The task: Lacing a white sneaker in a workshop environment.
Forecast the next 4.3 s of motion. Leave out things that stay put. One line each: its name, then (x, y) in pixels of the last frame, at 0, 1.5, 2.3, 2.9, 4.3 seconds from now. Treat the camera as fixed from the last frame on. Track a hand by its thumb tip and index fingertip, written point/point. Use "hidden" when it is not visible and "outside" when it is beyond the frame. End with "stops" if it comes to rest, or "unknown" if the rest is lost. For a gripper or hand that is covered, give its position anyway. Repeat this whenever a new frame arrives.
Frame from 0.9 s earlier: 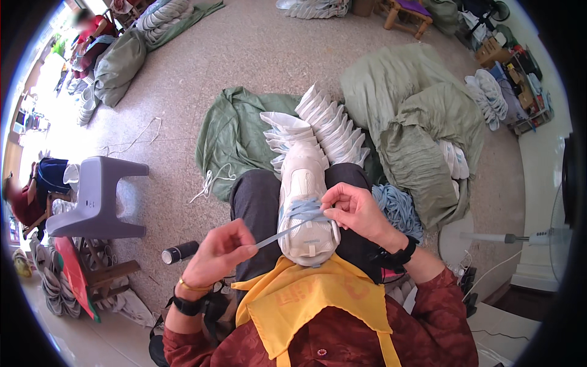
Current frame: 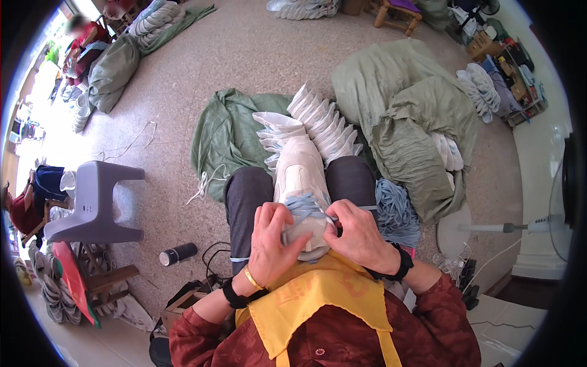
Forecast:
left hand: (305, 235)/(290, 221) (285, 231)/(275, 230) (288, 237)/(277, 236) (290, 230)/(278, 228) (267, 246)/(266, 240)
right hand: (330, 224)/(331, 213) (331, 223)/(334, 216) (316, 210)/(316, 205) (318, 207)/(321, 204) (328, 225)/(330, 214)

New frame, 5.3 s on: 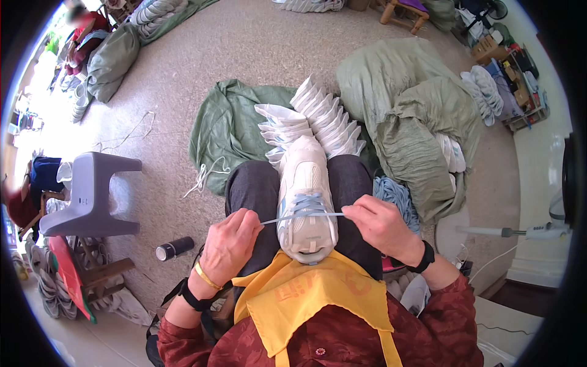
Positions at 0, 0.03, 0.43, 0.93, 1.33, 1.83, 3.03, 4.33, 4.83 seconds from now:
left hand: (260, 230)/(254, 229) (258, 230)/(252, 229) (233, 235)/(227, 233) (139, 224)/(136, 224) (111, 218)/(107, 219) (117, 199)/(114, 199) (274, 224)/(268, 225) (282, 217)/(275, 219) (285, 213)/(277, 211)
right hand: (352, 219)/(348, 213) (354, 218)/(351, 212) (394, 210)/(392, 205) (444, 198)/(441, 193) (456, 196)/(453, 191) (439, 196)/(440, 198) (336, 211)/(332, 205) (333, 221)/(338, 210) (336, 223)/(332, 212)

